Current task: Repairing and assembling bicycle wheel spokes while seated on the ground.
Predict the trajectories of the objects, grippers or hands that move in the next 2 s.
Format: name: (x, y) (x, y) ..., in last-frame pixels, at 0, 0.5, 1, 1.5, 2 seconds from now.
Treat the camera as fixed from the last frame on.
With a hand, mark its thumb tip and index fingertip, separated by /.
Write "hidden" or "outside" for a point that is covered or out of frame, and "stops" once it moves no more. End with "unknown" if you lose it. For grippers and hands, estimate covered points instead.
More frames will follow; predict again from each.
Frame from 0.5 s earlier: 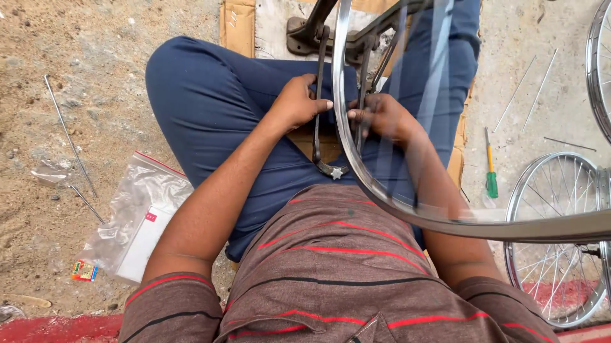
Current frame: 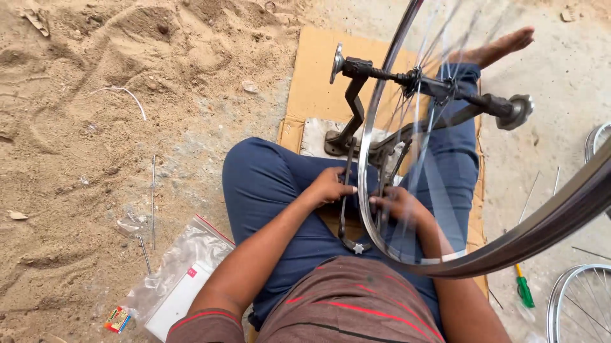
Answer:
right hand: (371, 200)/(372, 199) (374, 202)/(376, 203) (379, 220)/(386, 200) (383, 247)/(381, 229) (376, 244)/(379, 225)

